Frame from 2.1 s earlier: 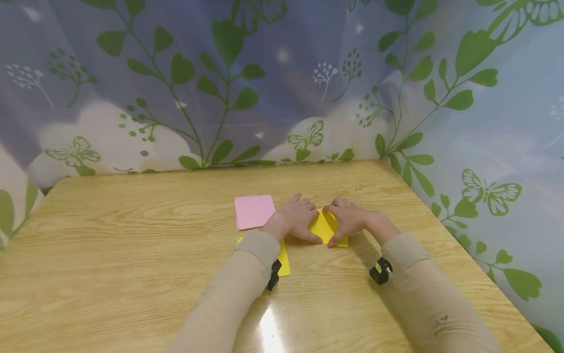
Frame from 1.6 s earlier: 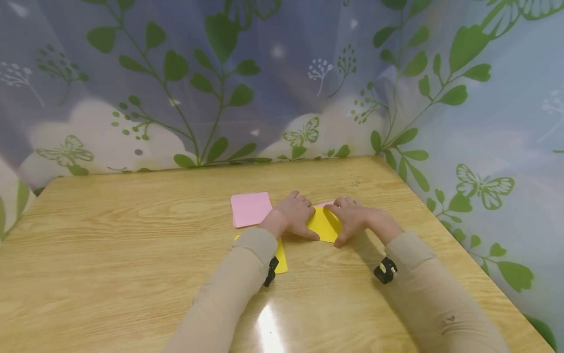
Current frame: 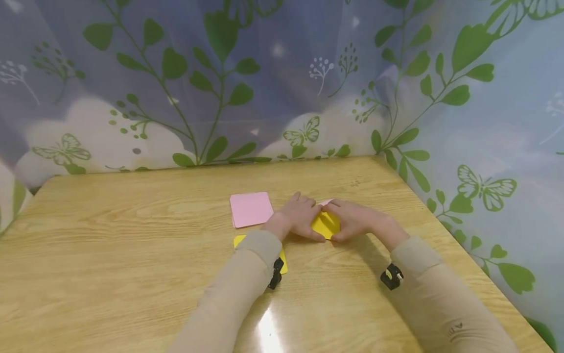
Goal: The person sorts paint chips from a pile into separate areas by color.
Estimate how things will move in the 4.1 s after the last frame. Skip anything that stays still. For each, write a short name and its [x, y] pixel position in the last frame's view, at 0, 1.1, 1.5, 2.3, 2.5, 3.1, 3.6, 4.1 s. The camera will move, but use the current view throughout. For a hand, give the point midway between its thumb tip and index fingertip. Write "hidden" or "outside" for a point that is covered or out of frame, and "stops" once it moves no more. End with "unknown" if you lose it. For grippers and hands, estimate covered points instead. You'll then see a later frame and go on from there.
yellow paint chip: [324, 225] [322, 222] [319, 218] [289, 207] [281, 206] [267, 214] [267, 234] [264, 251]
left hand: [322, 221] [321, 219] [316, 215] [288, 205] [279, 204] [268, 212] [269, 231] [270, 247]
right hand: [325, 221] [326, 221] [325, 217] [297, 208] [288, 209] [276, 217] [279, 231] [277, 246]

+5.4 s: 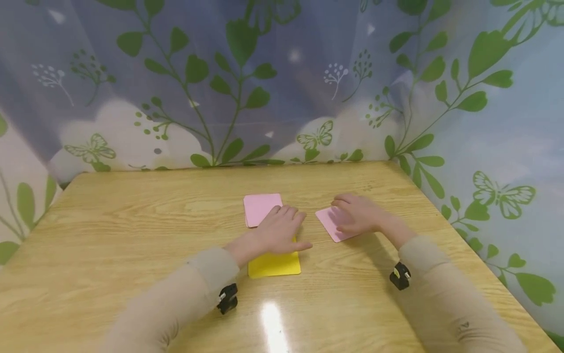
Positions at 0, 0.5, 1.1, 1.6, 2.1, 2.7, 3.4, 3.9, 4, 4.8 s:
left hand: [308, 226] [335, 233] [329, 233] [325, 228] [329, 224] [329, 223] [323, 220] stops
right hand: [332, 214] [347, 215] [343, 221] [339, 227] [339, 226] [336, 224] [335, 224] [333, 222] stops

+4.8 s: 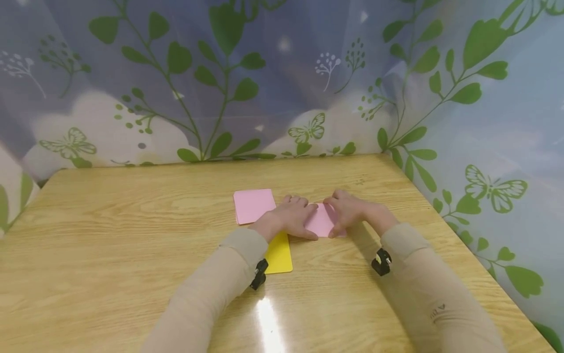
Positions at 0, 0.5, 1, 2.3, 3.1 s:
pink paint chip: [322, 220] [323, 221] [322, 221] [317, 214] [272, 199]
left hand: [316, 218] [316, 220] [317, 220] [313, 214] [266, 205]
right hand: [324, 216] [325, 218] [322, 219] [321, 214] [284, 202]

